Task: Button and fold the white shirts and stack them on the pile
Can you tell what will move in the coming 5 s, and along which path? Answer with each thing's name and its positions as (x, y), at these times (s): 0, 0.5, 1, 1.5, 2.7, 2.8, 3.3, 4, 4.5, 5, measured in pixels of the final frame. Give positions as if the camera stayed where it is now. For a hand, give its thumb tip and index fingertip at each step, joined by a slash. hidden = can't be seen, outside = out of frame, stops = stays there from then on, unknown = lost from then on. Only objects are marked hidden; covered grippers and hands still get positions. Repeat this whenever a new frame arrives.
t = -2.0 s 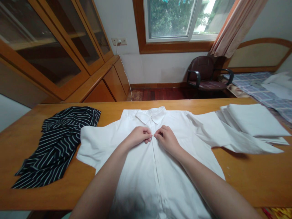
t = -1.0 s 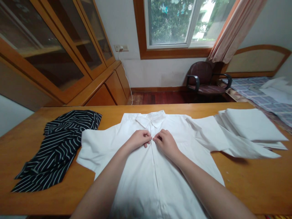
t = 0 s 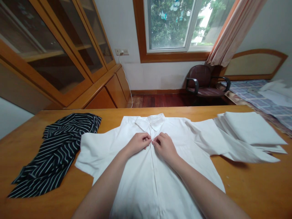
white short-sleeved button shirt: (154, 168) (154, 168) (154, 169) (155, 169) (153, 159) (153, 159) (153, 154) (155, 153) (155, 154) (156, 155)
left hand: (151, 141)/(150, 144) (150, 140)/(150, 142) (148, 136)/(151, 134) (147, 136)/(151, 132) (147, 125)/(152, 121) (147, 125)/(152, 120) (144, 121)/(150, 118) (150, 137)/(152, 129) stops
right hand: (153, 142)/(154, 144) (154, 141)/(154, 143) (154, 141)/(152, 138) (153, 145)/(150, 137) (158, 130)/(158, 120) (158, 129)/(158, 120) unknown

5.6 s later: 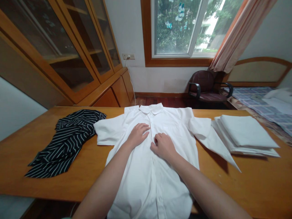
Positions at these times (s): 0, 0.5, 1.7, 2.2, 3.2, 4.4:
left hand: (149, 132)/(151, 129) (150, 138)/(151, 138) (151, 137)/(152, 139) (152, 137)/(151, 140) stops
right hand: (153, 143)/(156, 143) (155, 141)/(156, 140) (157, 137)/(155, 139) stops

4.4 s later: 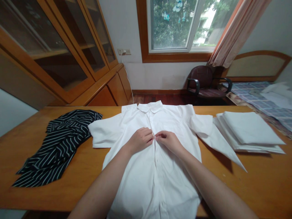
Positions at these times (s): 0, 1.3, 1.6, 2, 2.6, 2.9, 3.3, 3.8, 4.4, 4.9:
left hand: (153, 138)/(150, 141) (147, 135)/(148, 137) (148, 136)/(149, 137) (151, 139)/(153, 139) stops
right hand: (157, 138)/(154, 137) (154, 140)/(155, 140) (153, 143)/(156, 140) (157, 140)/(156, 141) (158, 138)/(156, 141) (158, 138)/(155, 141) (158, 138)/(155, 140) (158, 137)/(157, 143) (156, 138)/(154, 139) (157, 138)/(154, 138)

